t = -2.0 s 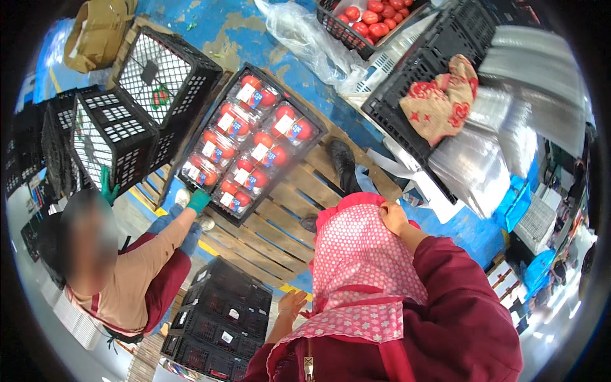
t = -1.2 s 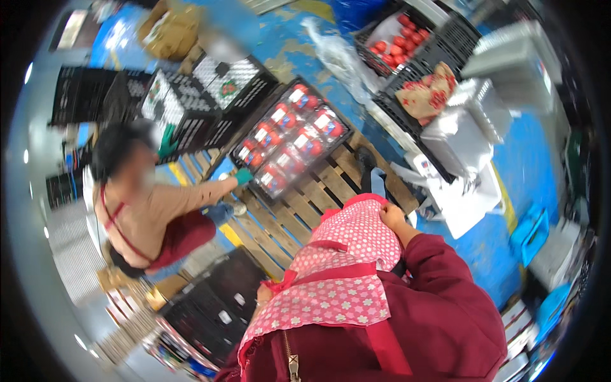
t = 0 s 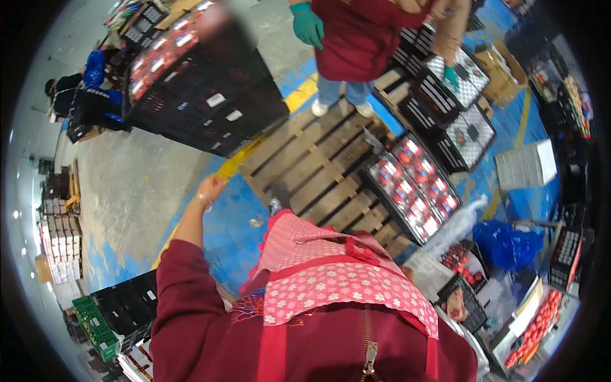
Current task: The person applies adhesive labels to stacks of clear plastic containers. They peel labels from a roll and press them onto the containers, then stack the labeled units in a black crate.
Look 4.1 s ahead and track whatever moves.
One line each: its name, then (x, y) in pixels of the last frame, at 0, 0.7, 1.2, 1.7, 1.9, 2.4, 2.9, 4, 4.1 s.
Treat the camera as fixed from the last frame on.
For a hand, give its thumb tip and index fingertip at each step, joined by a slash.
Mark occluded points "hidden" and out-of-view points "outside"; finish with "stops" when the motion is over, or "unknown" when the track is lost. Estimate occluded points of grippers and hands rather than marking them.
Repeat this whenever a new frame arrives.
black crate of packed tomatoes: (177, 59) (194, 61) (210, 75) (197, 70) (231, 72) (301, 104) (412, 175) (426, 196) (428, 196)
left hand: (225, 183)/(221, 182) (124, 116)/(126, 111) (130, 115)/(135, 109) (121, 122)/(123, 120) (142, 145)/(146, 141) (236, 187)/(234, 175) (433, 223)/(425, 220) (456, 218)/(451, 218) (456, 219)/(453, 220)
right hand: (401, 267)/(398, 266) (337, 215)/(338, 215) (348, 214)/(349, 217) (316, 204)/(318, 207) (320, 195)/(324, 198) (352, 305)/(353, 304) (357, 303)/(357, 301) (362, 308)/(361, 306) (364, 308)/(362, 306)

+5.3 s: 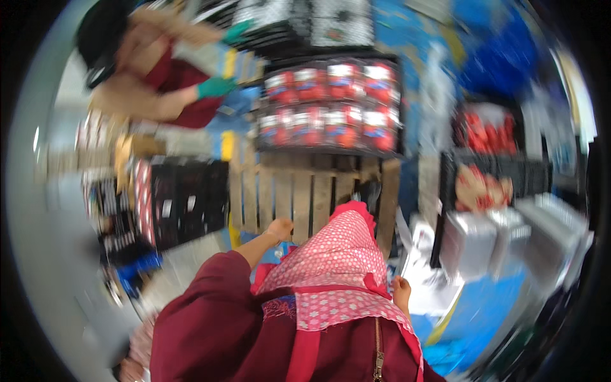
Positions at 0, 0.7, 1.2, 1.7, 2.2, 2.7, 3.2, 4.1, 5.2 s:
black crate of packed tomatoes: (158, 203) (158, 203) (168, 207) (168, 215) (191, 187) (275, 136) (322, 93) (323, 96) (307, 90)
left hand: (293, 227)/(292, 229) (230, 276)/(228, 274) (166, 259)/(165, 256) (180, 275)/(178, 270) (211, 275)/(211, 266) (347, 140)/(333, 157) (400, 82)/(395, 62) (388, 163)/(392, 152) (250, 278)/(251, 279)
right hand: (395, 279)/(394, 277) (378, 205)/(378, 206) (313, 219)/(319, 219) (321, 239)/(326, 242) (315, 245)/(319, 242) (379, 291)/(378, 291) (371, 292)/(370, 291) (374, 289)/(374, 287) (399, 217)/(398, 217)

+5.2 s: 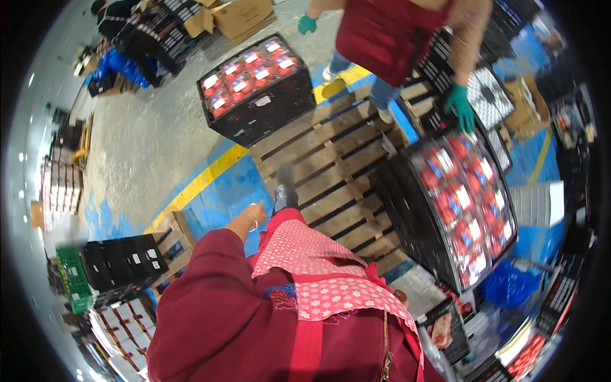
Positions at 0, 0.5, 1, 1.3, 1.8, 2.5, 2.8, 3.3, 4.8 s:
black crate of packed tomatoes: (253, 81) (253, 81) (257, 90) (262, 90) (325, 109) (348, 138) stops
black crate of packed tomatoes: (272, 117) (272, 117) (272, 117) (272, 117) (272, 117) (272, 117) (272, 117) (256, 99) (335, 90)
left hand: (267, 218)/(263, 218) (212, 144)/(211, 143) (205, 121)/(205, 119) (212, 133)/(211, 133) (276, 166)/(277, 163) (315, 173)/(315, 172) (272, 163)/(272, 163) (218, 130)/(219, 129) (256, 151)/(246, 132)
right hand: (393, 293)/(392, 292) (355, 228)/(355, 228) (340, 243)/(341, 245) (330, 249)/(327, 251) (342, 260)/(340, 260) (341, 282)/(338, 283) (340, 261)/(340, 263) (320, 248)/(318, 250) (328, 271)/(328, 272)

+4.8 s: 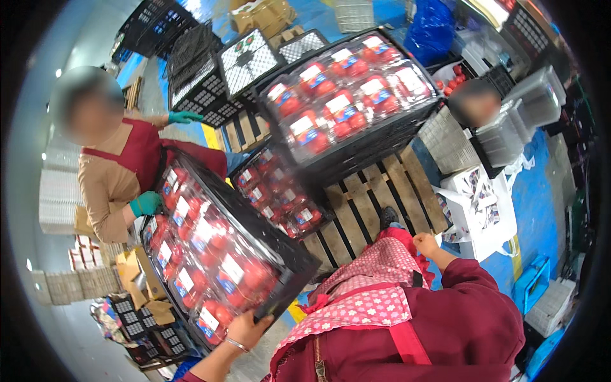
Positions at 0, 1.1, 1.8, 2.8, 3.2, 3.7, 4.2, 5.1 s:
black crate of packed tomatoes: (218, 253) (340, 84) (339, 73) (348, 70) (350, 71) (333, 60) stops
left hand: (272, 318)/(256, 320) (409, 52)/(408, 55) (390, 21)/(390, 22) (419, 23)/(415, 23) (426, 26)/(420, 27) (457, 56)/(456, 38) (392, 171)/(385, 178) (455, 268)/(444, 268)
right hand: (413, 241)/(414, 240) (411, 146)/(428, 127) (432, 95)/(437, 79) (438, 95)/(441, 88) (440, 101)/(442, 93) (451, 241)/(450, 247) (439, 250)/(425, 254) (464, 329)/(459, 326)

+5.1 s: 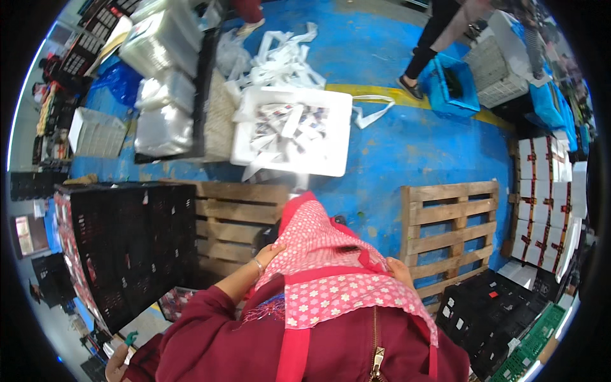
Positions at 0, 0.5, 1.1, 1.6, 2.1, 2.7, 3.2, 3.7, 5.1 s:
white foam box: (291, 131) (291, 131) (302, 133) (305, 168) (253, 241) (249, 246) stops
long strip of labels: hidden hidden (293, 150) (271, 142) (249, 170) (249, 170) (318, 154) (296, 28) (238, 87)
left hand: (283, 245)/(284, 249) (325, 198)/(310, 205) (327, 172)/(328, 184) (336, 250)/(332, 253) (265, 269)/(253, 272) (297, 171)/(292, 169) (313, 146)/(297, 138) (320, 66)/(296, 55) (219, 70)/(195, 64)
right hand: (387, 259)/(381, 259) (419, 229)/(419, 226) (343, 110)/(361, 100) (379, 153)/(374, 138) (356, 217)/(350, 218) (272, 126)/(267, 116) (323, 132)/(327, 129) (309, 8)/(311, 13) (213, 48)/(218, 54)

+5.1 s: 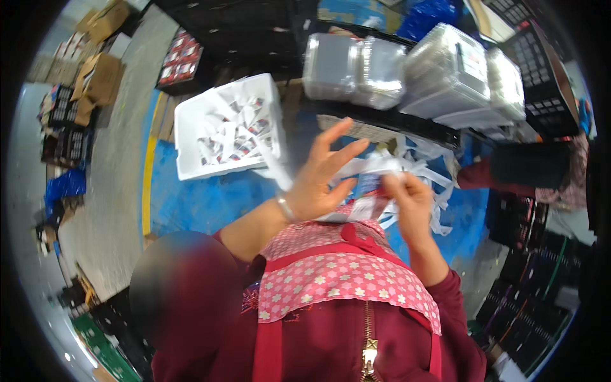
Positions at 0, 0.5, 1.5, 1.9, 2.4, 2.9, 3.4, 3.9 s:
long strip of labels: (348, 186) (303, 166) (299, 125) (297, 110) (234, 105) (241, 102) (237, 117) (293, 101)
blue, red and white adhesive label: (370, 191) (313, 111) (329, 56) (330, 58) (331, 56) (460, 35) (474, 88) (436, 19)
clear plastic clamshell container: (353, 72) (353, 72) (350, 65) (355, 68) (353, 65) (472, 48) (464, 86) (426, 20)
left hand: (356, 185)/(372, 158) (322, 135)/(322, 120) (299, 109)/(301, 103) (300, 88)/(302, 81) (248, 52)/(237, 47) (269, 36)/(259, 26) (252, 55)/(245, 44) (294, 79)/(289, 67)
right hand: (394, 179)/(387, 181) (331, 132)/(335, 118) (339, 73)/(359, 44) (366, 83)/(398, 60) (364, 82)/(385, 61) (496, 61)/(512, 46) (502, 99)/(514, 85) (316, 62)/(318, 57)

